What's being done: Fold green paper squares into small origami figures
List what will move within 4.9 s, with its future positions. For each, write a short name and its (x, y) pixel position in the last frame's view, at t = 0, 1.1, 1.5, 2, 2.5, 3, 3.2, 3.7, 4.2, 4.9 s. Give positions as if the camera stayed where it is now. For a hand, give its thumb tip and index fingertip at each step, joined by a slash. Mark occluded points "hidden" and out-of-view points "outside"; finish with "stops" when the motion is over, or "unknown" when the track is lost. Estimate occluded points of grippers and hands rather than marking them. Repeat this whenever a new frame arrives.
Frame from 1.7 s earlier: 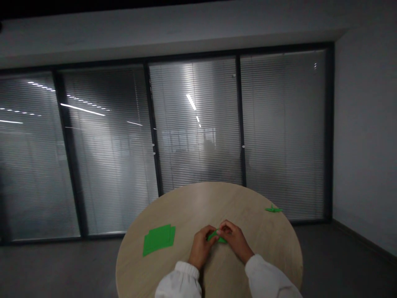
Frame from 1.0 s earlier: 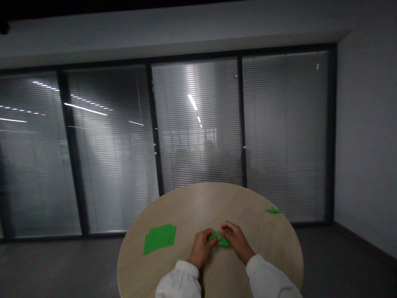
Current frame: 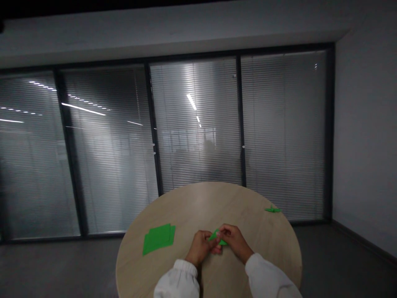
partly folded green paper square: (218, 238) (215, 228) (213, 232) (215, 230) (214, 231) (215, 232) (216, 233) (216, 236) (214, 236) (218, 238)
left hand: (223, 238)/(219, 244) (214, 229)/(214, 235) (210, 224)/(214, 232) (213, 231)/(214, 230) (213, 232)/(213, 231) (215, 234)/(213, 232) (216, 235)/(213, 234) (216, 234)/(213, 236) (215, 237)/(214, 232) (219, 239)/(217, 244)
right hand: (216, 233)/(218, 236) (219, 231)/(219, 234) (220, 230)/(218, 231) (220, 232)/(218, 226) (221, 234)/(220, 228) (221, 234)/(220, 229) (220, 234)/(220, 232) (216, 232)/(216, 234) (218, 231)/(216, 236) (220, 229)/(220, 237)

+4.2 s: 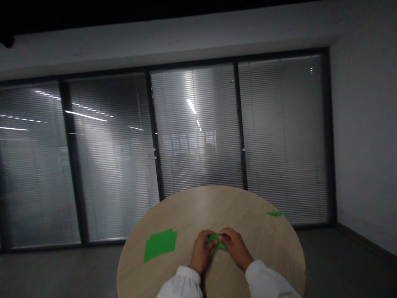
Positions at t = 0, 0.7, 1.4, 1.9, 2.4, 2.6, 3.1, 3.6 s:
partly folded green paper square: (216, 240) (220, 243) (216, 237) (215, 234) stops
left hand: (217, 241)/(216, 236) (222, 243)/(219, 249) (221, 238)/(217, 245) (214, 233)/(214, 237) (209, 229)/(210, 227) (212, 231)/(212, 227) (220, 239)/(215, 228) (215, 231)/(215, 227)

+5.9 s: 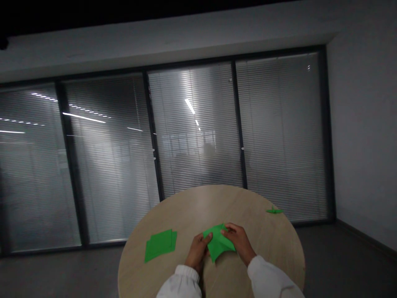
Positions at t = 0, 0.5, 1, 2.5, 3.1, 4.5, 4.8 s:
partly folded green paper square: (218, 241) (213, 246) (213, 247) (216, 248) (216, 251) (216, 253) (217, 254)
left hand: (214, 233)/(218, 237) (208, 229)/(209, 237) (211, 231)/(210, 237) (215, 233)/(214, 237) (215, 231)/(214, 239) (213, 231)/(212, 241) (218, 238)/(215, 240)
right hand: (221, 231)/(220, 230) (220, 237)/(213, 237) (219, 240)/(212, 241) (217, 243)/(222, 250) (216, 244)/(221, 250) (217, 247)/(223, 253) (217, 248)/(222, 254)

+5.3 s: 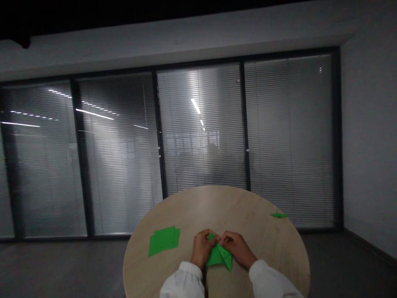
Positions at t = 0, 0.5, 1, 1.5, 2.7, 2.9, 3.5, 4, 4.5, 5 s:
partly folded green paper square: (219, 254) (213, 243) (218, 245) (224, 252) (216, 236) (216, 234) (217, 233) (219, 229) (220, 233) (222, 233)
left hand: (220, 236)/(219, 239) (212, 228)/(207, 227) (217, 230)/(212, 229) (225, 242)/(219, 251) (220, 237)/(219, 240) (219, 237)/(221, 236) (220, 241)/(218, 239) (219, 237)/(217, 235) (220, 244)/(220, 240) (219, 235)/(221, 239)
right hand: (220, 242)/(221, 246) (225, 236)/(224, 240) (221, 234)/(225, 239) (222, 234)/(225, 241) (219, 239)/(222, 242) (221, 238)/(222, 238) (220, 241)/(219, 241) (222, 234)/(224, 236) (222, 237)/(223, 237) (224, 235)/(225, 235)

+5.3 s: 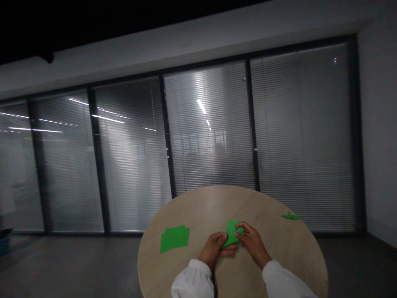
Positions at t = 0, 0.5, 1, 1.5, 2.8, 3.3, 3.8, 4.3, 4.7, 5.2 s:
partly folded green paper square: (233, 233) (234, 232) (236, 232) (233, 232) (240, 226) (240, 225) (239, 227) (239, 229) (235, 234) (229, 227)
left hand: (230, 235)/(232, 239) (233, 240)/(232, 239) (234, 240)/(235, 241) (231, 235)/(232, 239) (227, 232)/(228, 237) (225, 228)/(225, 234) (231, 237)/(231, 242) (234, 241)/(232, 245) (238, 249)/(236, 253) (234, 241)/(232, 244)
right hand: (235, 233)/(235, 230) (235, 232)/(237, 218) (235, 231)/(237, 222) (233, 234)/(235, 220) (240, 225)/(245, 216) (242, 223)/(247, 215) (238, 226)/(243, 215) (238, 229)/(241, 216) (234, 235)/(235, 218) (231, 237)/(237, 215)

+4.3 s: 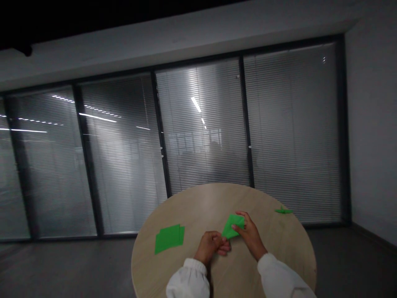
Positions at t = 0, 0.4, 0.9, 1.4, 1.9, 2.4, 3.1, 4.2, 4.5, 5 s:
partly folded green paper square: (233, 226) (229, 231) (224, 224) (222, 223) (224, 224) (228, 221) (228, 220) (222, 229) stops
left hand: (229, 238)/(227, 242) (233, 245)/(231, 249) (229, 238)/(227, 241) (228, 235)/(225, 238) (229, 236)/(227, 241) (229, 237)/(227, 243) (228, 235)/(225, 242) (220, 229)/(214, 218) (222, 231)/(220, 226) (225, 233)/(221, 232)
right hand: (232, 226)/(236, 213) (228, 233)/(230, 216) (226, 234)/(232, 212) (238, 220)/(242, 211) (228, 230)/(232, 237) (229, 228)/(231, 235) (232, 222)/(233, 231) (228, 227)/(230, 236) (231, 224)/(230, 231) (226, 237)/(229, 214)

